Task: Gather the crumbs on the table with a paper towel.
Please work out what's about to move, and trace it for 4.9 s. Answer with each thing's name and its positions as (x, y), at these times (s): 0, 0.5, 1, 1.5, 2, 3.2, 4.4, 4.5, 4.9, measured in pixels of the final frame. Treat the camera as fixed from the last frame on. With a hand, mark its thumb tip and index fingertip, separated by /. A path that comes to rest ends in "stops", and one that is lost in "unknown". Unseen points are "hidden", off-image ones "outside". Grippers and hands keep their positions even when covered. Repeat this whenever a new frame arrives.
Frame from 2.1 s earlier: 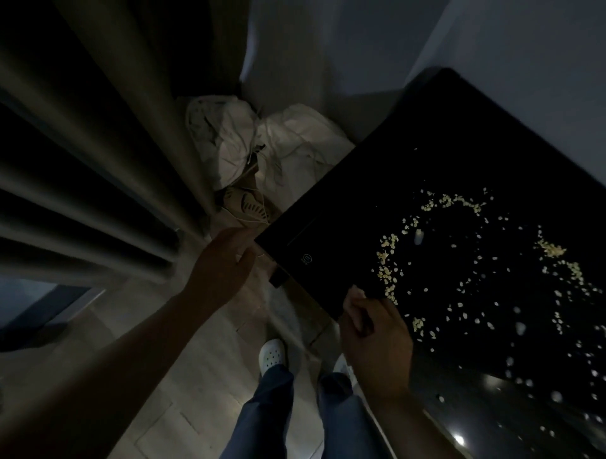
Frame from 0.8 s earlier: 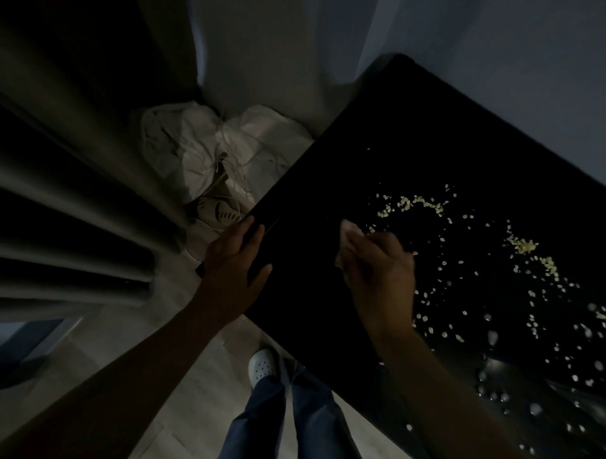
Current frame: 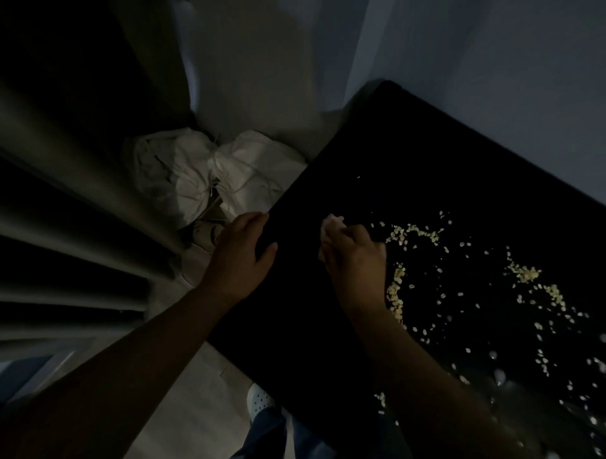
crumpled paper towel: (330, 231) (359, 201) (401, 198) (361, 234) (345, 292) (400, 300) (421, 395) (464, 407) (389, 427)
yellow oat crumbs: (464, 279) (488, 264) (484, 270) (503, 293) (529, 334) (545, 357) (588, 384) (568, 374) (581, 408)
left hand: (278, 241)/(267, 215) (292, 227)/(278, 200) (291, 225)/(278, 199) (286, 233)/(275, 209) (280, 331)/(281, 296) (284, 356)/(282, 308) (313, 358)/(318, 317) (326, 366)/(334, 325) (330, 375)/(341, 333)
right hand: (325, 241)/(325, 224) (356, 209)/(358, 194) (391, 211)/(397, 194) (362, 251)/(356, 231) (342, 309)/(339, 283) (400, 313)/(402, 289) (412, 414)/(410, 386) (455, 423)/(464, 400) (377, 453)/(385, 423)

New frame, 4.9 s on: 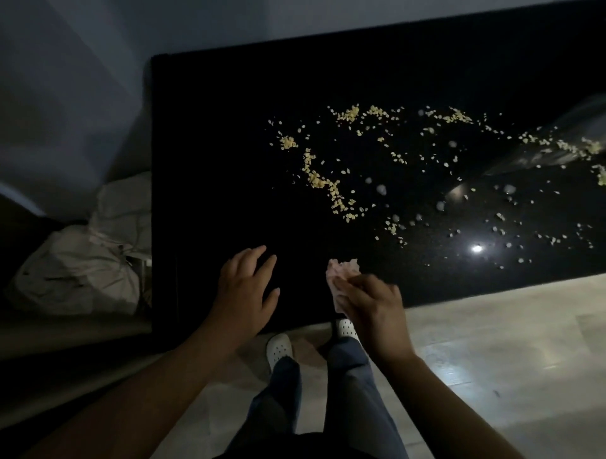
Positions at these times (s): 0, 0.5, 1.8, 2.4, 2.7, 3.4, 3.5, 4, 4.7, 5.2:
crumpled paper towel: (341, 278) (341, 237) (308, 178) (333, 160) (244, 143) (243, 120) (246, 117) (355, 118) (372, 128) (298, 166)
yellow oat crumbs: (393, 163) (407, 155) (371, 138) (370, 134) (364, 134) (367, 126) (370, 132) (408, 120) (421, 121) (412, 139)
left hand: (279, 285)/(271, 256) (293, 274)/(278, 248) (235, 213)/(233, 197) (231, 211)/(230, 192) (233, 212)/(229, 196) (236, 204)/(230, 190) (235, 204)/(230, 189) (236, 198)/(232, 183) (237, 198)/(233, 182) (228, 205)/(226, 190)
right hand: (345, 298)/(338, 278) (345, 251)/(336, 230) (307, 193)/(306, 179) (333, 171)/(335, 159) (242, 147)/(243, 148) (245, 128)/(243, 129) (243, 125)/(244, 122) (353, 130)/(354, 120) (372, 138)/(373, 130) (296, 179)/(294, 167)

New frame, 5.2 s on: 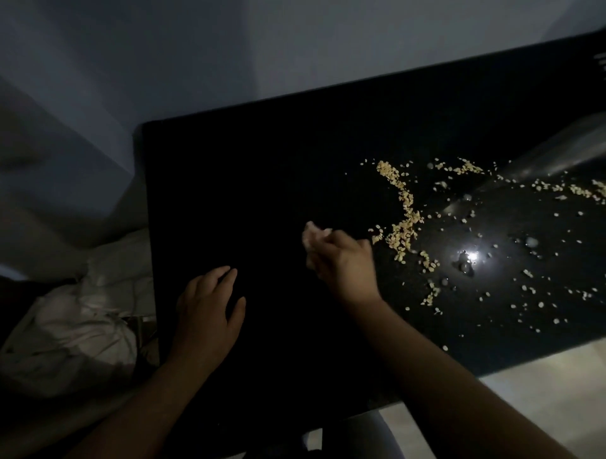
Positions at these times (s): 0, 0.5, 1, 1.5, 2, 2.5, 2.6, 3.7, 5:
crumpled paper towel: (313, 239) (357, 254) (432, 266) (391, 333) (453, 302) (491, 272) (489, 267) (365, 233) (400, 181)
yellow oat crumbs: (436, 210) (467, 216) (474, 219) (486, 228) (509, 227) (495, 214) (502, 212) (503, 214) (499, 194)
left hand: (243, 294)/(236, 269) (281, 305)/(273, 280) (289, 316)/(283, 284) (316, 323)/(316, 292) (339, 322)/(335, 290) (360, 319)/(336, 280) (360, 318)/(335, 279) (321, 286)/(305, 247) (333, 245)/(307, 218)
right hand: (313, 255)/(308, 239) (359, 264)/(352, 258) (431, 274)/(429, 264) (393, 354)/(389, 330) (456, 319)/(454, 301) (492, 290)/(492, 272) (490, 282)/(487, 267) (366, 243)/(359, 233) (402, 194)/(399, 185)

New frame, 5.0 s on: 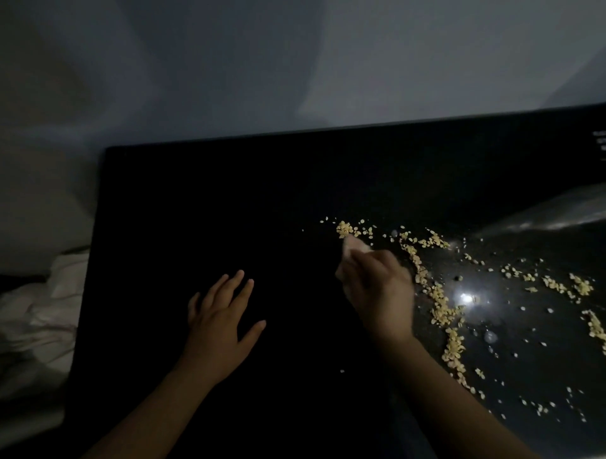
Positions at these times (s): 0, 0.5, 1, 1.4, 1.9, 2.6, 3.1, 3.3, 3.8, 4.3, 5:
crumpled paper towel: (351, 253) (355, 214) (352, 253) (350, 260) (302, 352) (438, 342) (420, 399) (497, 400) (399, 363) (504, 361) (511, 332)
yellow oat crumbs: (450, 289) (449, 275) (472, 305) (467, 307) (479, 342) (513, 321) (522, 333) (513, 316) (530, 340) (540, 316) (537, 304)
left hand: (263, 318)/(250, 275) (257, 319)/(250, 277) (252, 324)/(248, 279) (228, 353)/(233, 304) (236, 372)/(241, 318) (301, 367)/(307, 320) (344, 386)/(350, 337) (353, 388)/(358, 339) (345, 378)/(346, 329) (363, 365)/(355, 316) (374, 360)/(356, 313)
right hand: (351, 268)/(351, 255) (350, 222)/(351, 212) (352, 265)/(350, 257) (342, 274)/(346, 252) (298, 371)/(295, 353) (436, 360)/(437, 341) (419, 426)/(415, 401) (487, 426)/(496, 407) (395, 383)/(385, 361) (498, 383)/(501, 366) (509, 351)/(511, 335)

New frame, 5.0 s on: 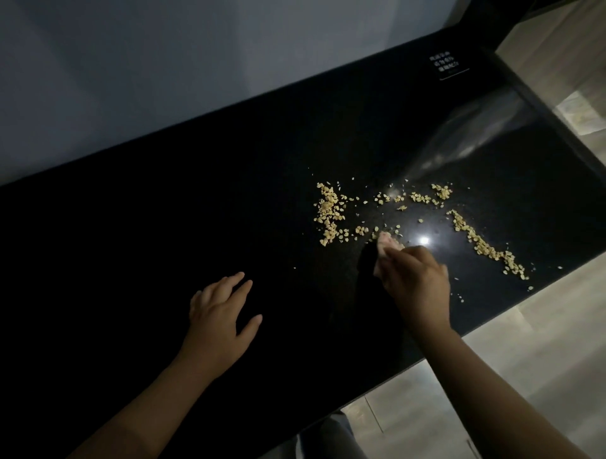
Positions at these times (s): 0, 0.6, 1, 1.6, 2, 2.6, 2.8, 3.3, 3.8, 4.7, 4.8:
crumpled paper towel: (385, 249) (328, 235) (300, 229) (363, 199) (305, 156) (356, 206) (297, 201) (356, 226) (373, 244) (398, 203) (404, 203)
yellow oat crumbs: (398, 218) (402, 229) (393, 224) (422, 209) (424, 208) (426, 215) (410, 220) (422, 217) (420, 220) (427, 247) (429, 248)
left hand: (263, 314)/(251, 279) (236, 280)/(228, 245) (249, 273)/(236, 236) (262, 255)/(243, 216) (264, 251)/(244, 214) (269, 252)/(246, 213) (268, 252)/(246, 213) (267, 253)/(246, 213) (267, 253)/(245, 214) (317, 239)/(297, 210) (317, 239)/(297, 215)
right hand: (388, 265)/(387, 252) (325, 251)/(325, 236) (302, 239)/(299, 231) (361, 211)/(362, 203) (305, 145)/(308, 151) (355, 210)/(357, 208) (295, 200)/(296, 204) (359, 230)/(358, 227) (373, 248)/(374, 244) (402, 193)/(401, 199) (408, 193)/(404, 196)

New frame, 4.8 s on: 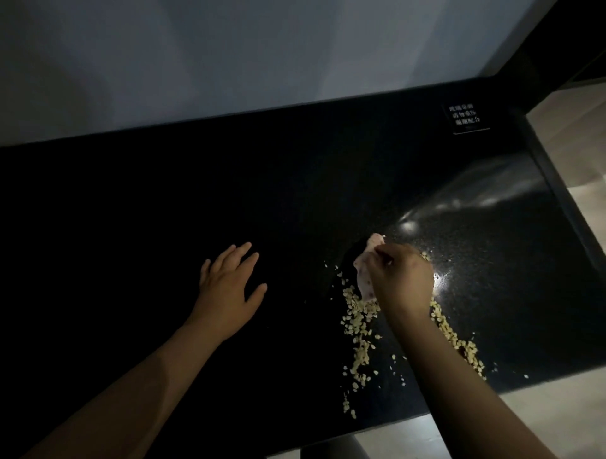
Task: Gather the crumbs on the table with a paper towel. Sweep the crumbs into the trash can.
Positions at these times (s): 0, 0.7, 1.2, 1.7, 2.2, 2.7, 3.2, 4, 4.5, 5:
crumpled paper towel: (368, 263) (289, 306) (298, 292) (374, 269) (317, 316) (364, 367) outside outside (416, 431) (394, 401)
yellow oat crumbs: (383, 317) (388, 304) (402, 303) (412, 309) (409, 301) (405, 308) (405, 308) (405, 308) hidden hidden
left hand: (266, 279)/(256, 247) (195, 329)/(191, 296) (226, 326)/(226, 291) (221, 324)/(220, 290) (208, 335)/(208, 299) (222, 374)/(226, 329) outside/(341, 419) outside/(405, 449) (376, 406)/(366, 390) (377, 343)/(360, 330)
right hand: (375, 253)/(371, 256) (287, 312)/(290, 309) (300, 287)/(300, 283) (381, 264)/(379, 266) (314, 323)/(317, 320) (368, 374)/(372, 357) outside outside (420, 427)/(419, 419) (397, 398)/(397, 390)

